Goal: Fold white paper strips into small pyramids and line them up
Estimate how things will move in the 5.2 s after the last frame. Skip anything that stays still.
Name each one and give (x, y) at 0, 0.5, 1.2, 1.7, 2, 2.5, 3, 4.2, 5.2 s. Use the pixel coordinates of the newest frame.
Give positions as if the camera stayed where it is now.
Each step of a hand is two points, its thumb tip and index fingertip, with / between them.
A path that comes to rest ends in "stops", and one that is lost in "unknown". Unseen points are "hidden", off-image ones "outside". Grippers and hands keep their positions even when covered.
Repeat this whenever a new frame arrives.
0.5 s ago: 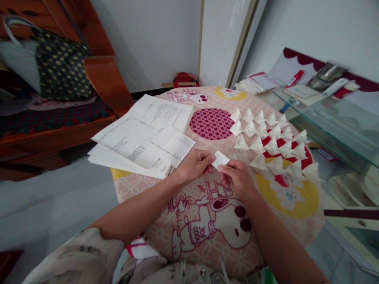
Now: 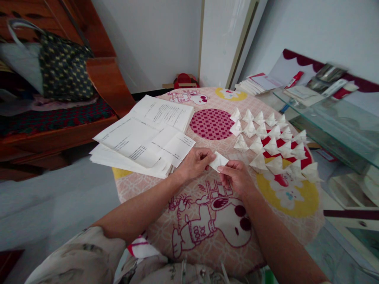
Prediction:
small folded white paper: (219, 162) (214, 167) (217, 167) (219, 172) (218, 173) (219, 170) (218, 172) stops
left hand: (218, 155)/(211, 166) (218, 155)/(210, 165) (213, 159)/(216, 157) (214, 170)/(220, 170) (212, 175)/(218, 170) (219, 175)/(219, 175) (215, 167)/(213, 170) (215, 166)/(213, 167) (214, 166)/(213, 167)
right hand: (218, 168)/(223, 175) (214, 172)/(219, 179) (216, 172)/(222, 180) (229, 169)/(226, 172) (225, 176)/(220, 178) (224, 174)/(222, 179) (225, 169)/(225, 175) (225, 169)/(226, 174) (222, 167)/(221, 167)

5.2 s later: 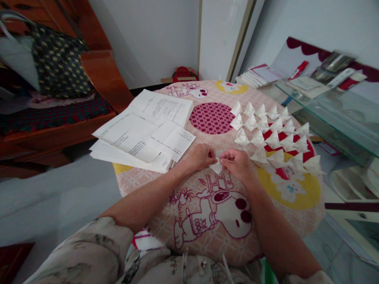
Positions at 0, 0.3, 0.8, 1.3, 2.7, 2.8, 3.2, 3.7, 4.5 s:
small folded white paper: (217, 166) (216, 165) (215, 164) (214, 165) (222, 158) (222, 158) (223, 158) (221, 160) (217, 168)
left hand: (215, 160)/(213, 161) (212, 162)/(211, 161) (209, 162)/(211, 161) (207, 161)/(212, 161) (223, 158)/(221, 147) (223, 157)/(221, 147) (223, 156)/(221, 148) (221, 158)/(217, 156) (210, 165)/(215, 165)
right hand: (222, 161)/(221, 161) (219, 164)/(219, 162) (214, 164)/(217, 164) (217, 164)/(215, 164) (224, 155)/(221, 159) (224, 155)/(221, 159) (226, 156)/(225, 164) (223, 157)/(222, 162) (220, 168)/(219, 165)

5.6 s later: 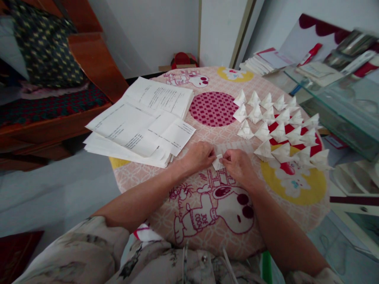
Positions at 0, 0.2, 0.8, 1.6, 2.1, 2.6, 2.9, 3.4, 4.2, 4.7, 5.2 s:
small folded white paper: (218, 163) (218, 163) (218, 163) (218, 163) (220, 162) (217, 163) (218, 164) (218, 165) (221, 152) (220, 154) (219, 156)
left hand: (213, 156)/(211, 159) (213, 157)/(216, 157) (212, 158)/(217, 158) (212, 157)/(218, 158) (211, 158)/(218, 156) (210, 161)/(217, 156) (212, 162)/(217, 159) (219, 161)/(215, 161) (223, 149)/(220, 153) (224, 154)/(226, 147) (226, 154)/(220, 152)
right hand: (223, 160)/(224, 164) (222, 159)/(224, 162) (222, 159)/(225, 162) (226, 162)/(225, 164) (227, 158)/(228, 163) (220, 163)/(223, 161) (220, 162)/(224, 162) (219, 159)/(225, 164) (225, 151)/(227, 158) (221, 154)/(218, 161) (219, 154)/(214, 161)

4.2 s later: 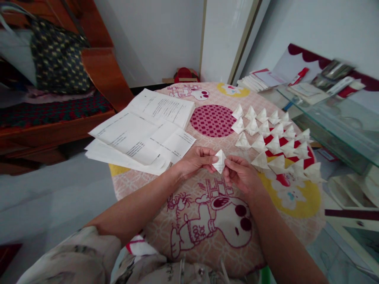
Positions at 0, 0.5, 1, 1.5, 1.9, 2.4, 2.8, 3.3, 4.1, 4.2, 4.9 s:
left hand: (222, 160)/(219, 163) (223, 164)/(224, 157) (225, 165)/(219, 162) (220, 154)/(216, 161) (217, 158)/(215, 159) (219, 156)/(215, 161) (218, 156)/(214, 161) (218, 155)/(214, 160) (221, 164)/(215, 165) (222, 165)/(217, 165) (223, 166)/(229, 156)
right hand: (224, 161)/(226, 168) (220, 164)/(217, 171) (218, 164)/(213, 171) (218, 162)/(215, 169) (217, 166)/(216, 177) (216, 164)/(217, 176) (221, 160)/(217, 174) (220, 164)/(219, 173) (229, 158)/(225, 166) (229, 159)/(226, 168) (228, 158)/(223, 163)

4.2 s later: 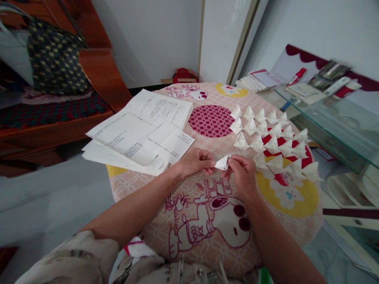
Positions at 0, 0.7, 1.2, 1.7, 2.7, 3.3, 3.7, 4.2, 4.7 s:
small folded white paper: (222, 163) (222, 162) (222, 164) (224, 167) (221, 167) (220, 167) (219, 171) stops
left hand: (220, 166)/(216, 166) (221, 166)/(227, 157) (217, 165)/(229, 157) (218, 166)/(233, 162) (224, 167)/(220, 168) (217, 167)/(217, 164) (206, 171)/(215, 172) (211, 169)/(213, 172) (212, 166)/(210, 169)
right hand: (227, 159)/(225, 168) (226, 159)/(221, 163) (227, 158)/(223, 162) (228, 159)/(224, 163) (223, 159)/(220, 165) (223, 163)/(220, 165) (222, 165)/(218, 168) (222, 176)/(225, 180) (223, 172)/(227, 179)

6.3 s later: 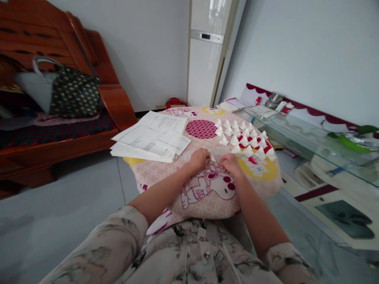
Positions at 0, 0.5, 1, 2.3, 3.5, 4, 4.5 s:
small folded white paper: (213, 159) (211, 155) (211, 166) (210, 165) (211, 167) (211, 164) (209, 163)
left hand: (208, 160)/(209, 161) (210, 160)/(206, 164) (211, 163)/(211, 172) (212, 169)/(207, 174) (211, 161)/(209, 172) (208, 162)/(210, 166) (207, 160)/(207, 164)
right hand: (220, 163)/(220, 163) (223, 156)/(219, 162) (215, 164)/(217, 171) (214, 166)/(217, 173) (215, 164)/(217, 173) (217, 163)/(217, 169) (214, 166)/(214, 164)

